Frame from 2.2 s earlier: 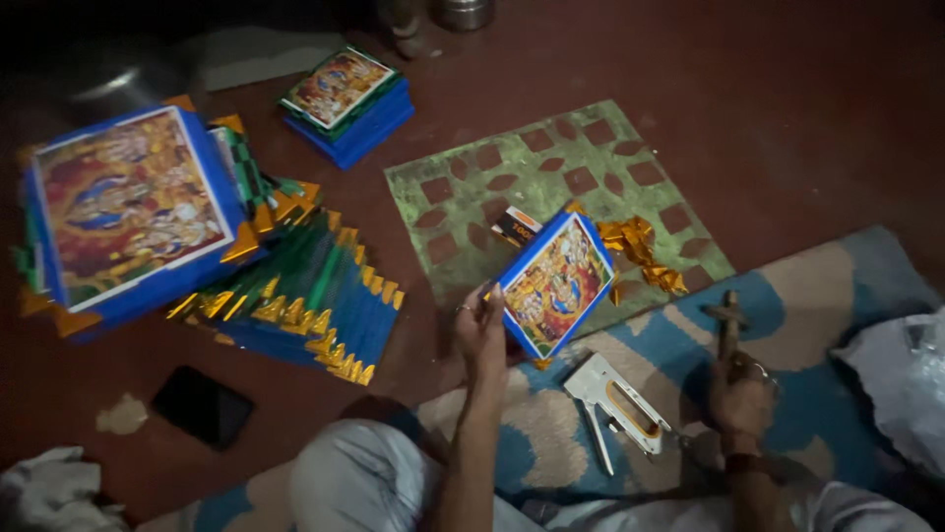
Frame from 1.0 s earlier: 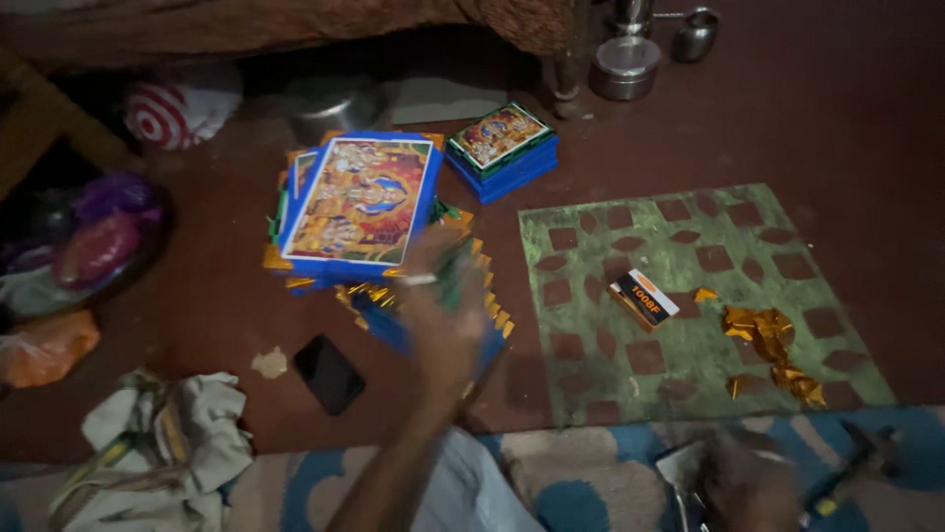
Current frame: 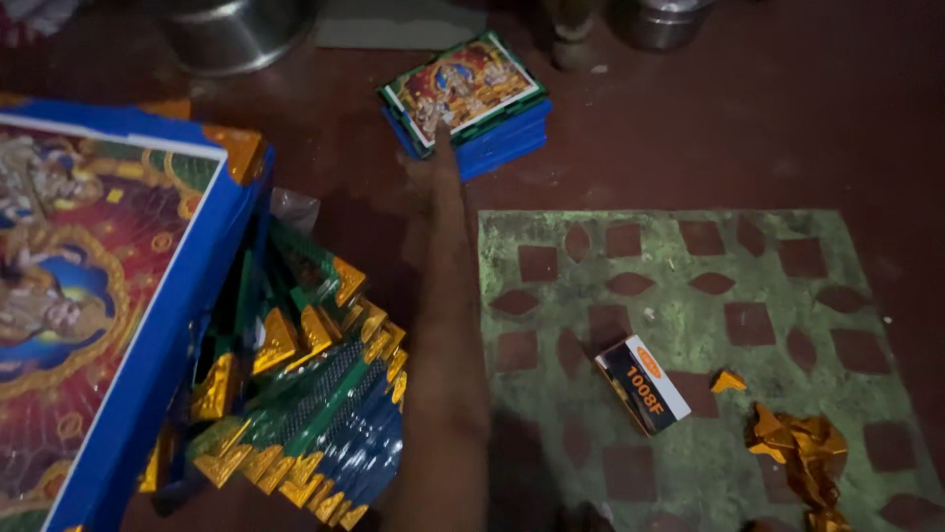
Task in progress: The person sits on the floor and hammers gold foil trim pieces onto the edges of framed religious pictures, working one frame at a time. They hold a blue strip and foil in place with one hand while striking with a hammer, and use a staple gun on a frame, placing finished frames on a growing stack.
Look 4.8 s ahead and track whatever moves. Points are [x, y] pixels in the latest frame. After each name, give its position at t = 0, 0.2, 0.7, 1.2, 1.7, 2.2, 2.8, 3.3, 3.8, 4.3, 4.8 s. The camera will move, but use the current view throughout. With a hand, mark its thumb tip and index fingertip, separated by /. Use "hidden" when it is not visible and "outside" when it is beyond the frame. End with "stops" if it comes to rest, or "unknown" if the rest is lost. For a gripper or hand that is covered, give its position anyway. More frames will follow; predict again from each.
green-bordered picture frame: [459, 92] [462, 101] [484, 136] [529, 216] [619, 427] [647, 457] [670, 485] [660, 495] [664, 499] [669, 508] [663, 507]
blue frame with grey backing: hidden hidden hidden [510, 141] [545, 180] stops
gold foil corner piece: hidden hidden hidden hidden hidden hidden hidden hidden [815, 481] [780, 473] [734, 480]
left hand: [445, 87]/[386, 126] [448, 104]/[388, 132] [464, 148]/[422, 171] [501, 214]/[484, 224] [544, 454]/[530, 420] [596, 434]/[591, 401] [626, 460]/[645, 419] [619, 478]/[633, 440] [632, 478]/[641, 442] [650, 491]/[671, 458] [654, 496]/[672, 467]

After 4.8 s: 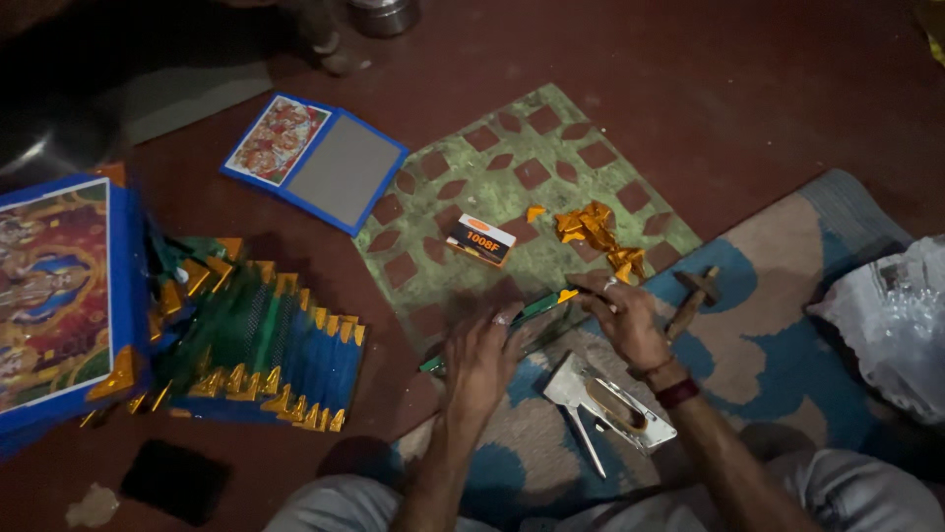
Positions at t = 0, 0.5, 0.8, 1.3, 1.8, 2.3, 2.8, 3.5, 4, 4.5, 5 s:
green-bordered picture frame: [514, 331] [506, 339] [494, 338] [497, 333] [511, 335] [522, 332] [526, 334] [505, 336] stops
wooden-handled hammer: [685, 313] [685, 313] [685, 313] [685, 313] [685, 313] [685, 313] [685, 313] [685, 313] [693, 320] [609, 307] [612, 298]
white staple gun: [607, 406] [607, 406] [607, 406] [603, 391] [637, 344] [630, 328] [614, 312] [601, 419] stops
left hand: [521, 335]/[515, 307] [560, 309]/[541, 300] [554, 304]/[534, 286] [562, 297]/[547, 287] [577, 289]/[559, 278] [573, 294]/[567, 290] [583, 290]/[571, 287] [569, 293]/[551, 293] [560, 295]/[543, 282] [562, 303]/[546, 286] [562, 301]/[547, 290]
right hand: [584, 299]/[575, 277] [578, 298]/[559, 273] [581, 308]/[586, 282] [580, 414]/[599, 357] [646, 336]/[644, 334] [632, 310]/[643, 320] [624, 311]/[641, 301] [599, 393]/[618, 378] [667, 310]/[672, 325] [637, 340]/[621, 350] [622, 331]/[612, 340]

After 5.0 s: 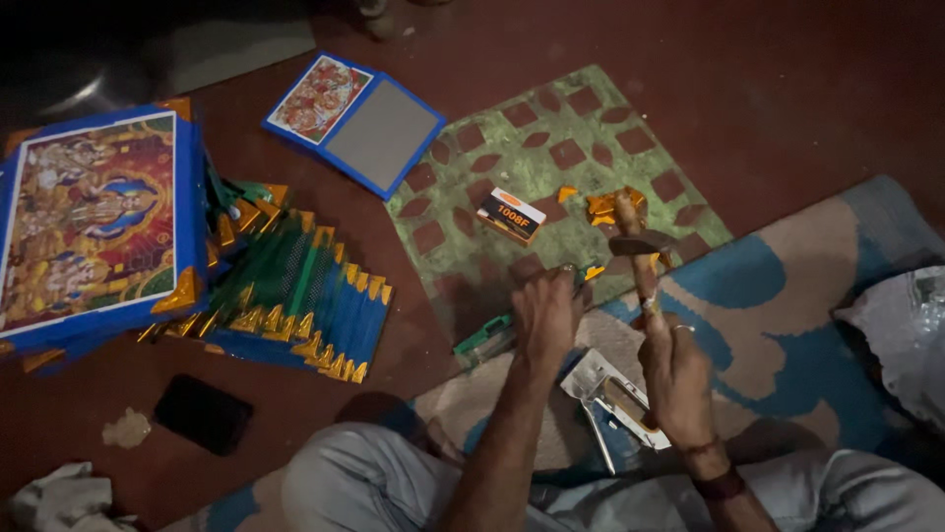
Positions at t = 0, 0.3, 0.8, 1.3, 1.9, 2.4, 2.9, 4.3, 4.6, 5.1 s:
green-bordered picture frame: [524, 318] [525, 319] [523, 317] [516, 313] [530, 311] [569, 297] [566, 284] [524, 286] stops
wooden-handled hammer: [645, 281] [642, 275] [653, 290] [713, 325] stops
gold foil corner piece: [594, 272] [595, 273] [592, 272] [585, 267] [589, 266] [633, 260] [635, 240] hidden hidden hidden
gold foil corner piece: hidden hidden hidden hidden hidden [660, 249] [604, 298] [570, 256] [587, 256] [585, 254]
left hand: [588, 286]/[574, 273] [588, 290]/[574, 278] [588, 284]/[570, 278] [576, 285]/[563, 267] [476, 345]/[468, 316] [511, 331]/[499, 304] [522, 323]/[512, 293] [555, 275]/[547, 246] [578, 274]/[569, 241] [580, 266]/[569, 241]
right hand: [648, 318]/[636, 327] [651, 319]/[640, 329] [666, 326]/[652, 334] [703, 331]/[716, 317] [636, 309]/[646, 304] [644, 256]/[659, 257] [626, 293]/[613, 285] [591, 263]/[587, 251] [592, 264]/[589, 242] [596, 264]/[594, 235]

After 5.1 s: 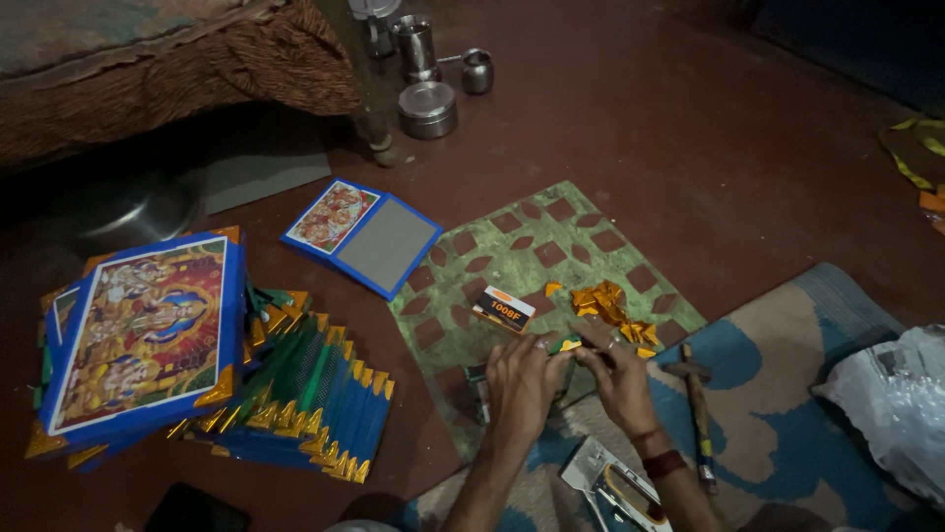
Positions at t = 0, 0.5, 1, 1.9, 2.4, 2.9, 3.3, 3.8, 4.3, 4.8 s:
green-bordered picture frame: [520, 377] [524, 374] [535, 370] [547, 369] [550, 371] [547, 368] [541, 373] [533, 377] [538, 378] [540, 383]
wooden-handled hammer: [698, 414] [698, 414] [698, 414] [698, 414] [698, 414] [698, 414] [698, 414] [703, 411] [627, 354] [631, 332]
white staple gun: [616, 488] [616, 488] [627, 485] [613, 386] [582, 376] [612, 389] [619, 463] [621, 478] stops
gold foil corner piece: [570, 344] [570, 346] [574, 341] [587, 335] [586, 335] [585, 334] [582, 337] stops
left hand: [566, 356]/[554, 333] [566, 359]/[553, 337] [574, 352]/[558, 331] [590, 344]/[574, 333] [590, 349]/[576, 338] [590, 345]/[575, 336] [581, 347]/[566, 328] [571, 354]/[559, 343] [578, 353]/[554, 328] [579, 353]/[539, 300]
right hand: [582, 353]/[577, 327] [582, 371]/[581, 347] [603, 529]/[620, 457] [654, 379]/[672, 399] [625, 358]/[658, 378] [647, 382]/[668, 394] [642, 476]/[660, 455] [687, 432]/[712, 431] [672, 402]/[656, 408] [656, 387]/[649, 370]

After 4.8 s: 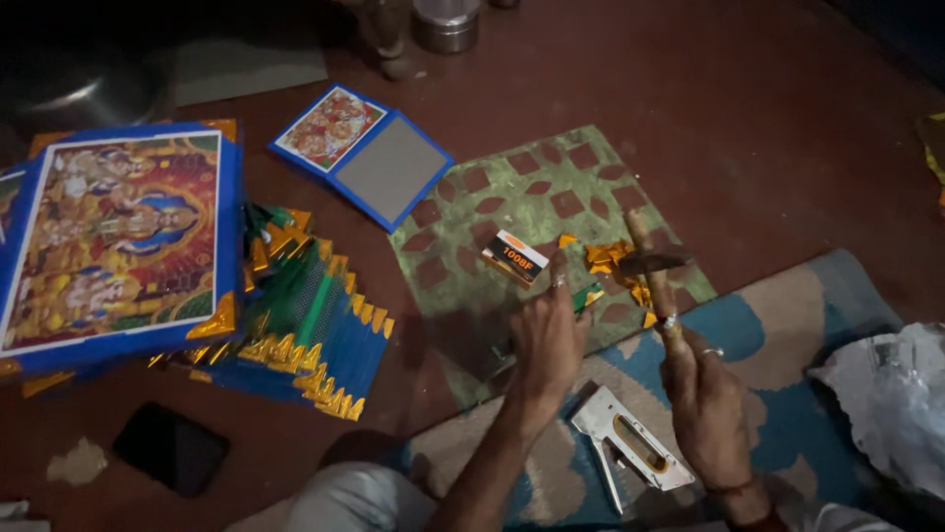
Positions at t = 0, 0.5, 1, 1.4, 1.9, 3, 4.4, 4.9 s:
green-bordered picture frame: [546, 335] [534, 325] [537, 295] [563, 288] [549, 282] [559, 284] [558, 286] [547, 296]
wooden-handled hammer: [661, 296] [700, 352] [708, 379] stops
white staple gun: [631, 442] [631, 442] [631, 442] [631, 442] [621, 432] [594, 393] [613, 426] [625, 429]
gold foil corner piece: [594, 297] [581, 292] [519, 259] [521, 263] [503, 264] [519, 311] [524, 314] [504, 313]
left hand: [591, 310]/[558, 250] [580, 302]/[563, 262] [518, 273]/[498, 239] [512, 277]/[501, 251] [499, 272]/[484, 246] [526, 313]/[518, 294] [532, 317]/[521, 299] [511, 325]/[493, 305]
right hand: [670, 354]/[662, 335] [697, 362]/[696, 367] [648, 380]/[662, 357] [628, 385]/[630, 373] [580, 424]/[594, 395] [617, 380]/[617, 398] [610, 411]/[630, 406] [583, 439]/[610, 417]

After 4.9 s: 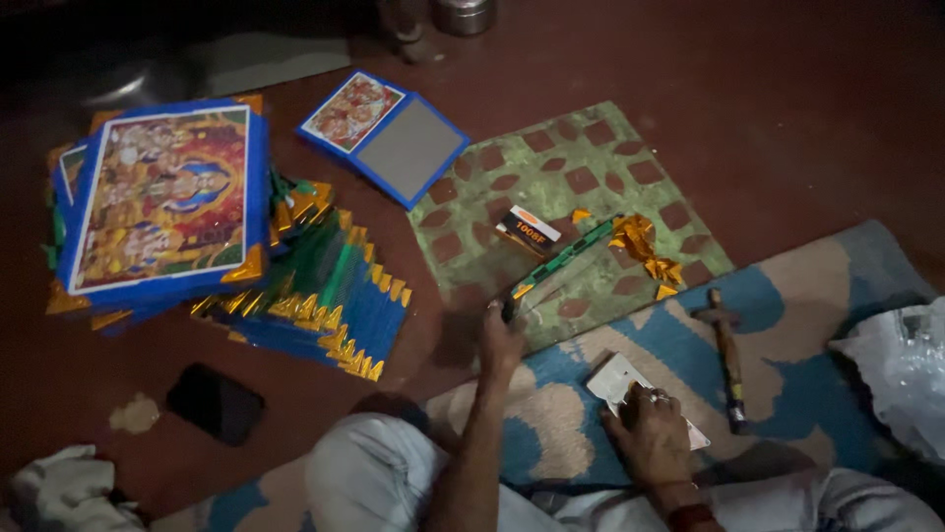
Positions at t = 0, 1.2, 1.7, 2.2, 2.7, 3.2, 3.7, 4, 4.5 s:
green-bordered picture frame: [564, 273] [556, 275] [558, 269] [504, 313] [529, 317] [525, 327] [523, 336] [522, 330] [539, 324]
gold foil corner piece: hidden [650, 300] [541, 292] [556, 287] [598, 288] [595, 295] [591, 303] [588, 295] [608, 288]
left hand: [528, 302]/[511, 284] [538, 300]/[522, 263] [532, 301]/[523, 281] [532, 311]/[542, 259] [586, 305]/[578, 274] [592, 305]/[581, 287] [593, 310]/[579, 292] [592, 306]/[581, 288] [610, 298]/[594, 293]
right hand: [601, 415]/[629, 394] [648, 293]/[648, 297] [555, 304]/[544, 285] [573, 292]/[567, 263] [601, 296]/[601, 276] [604, 307]/[597, 286] [597, 297]/[589, 293] [614, 307]/[610, 301] [634, 444]/[658, 400]

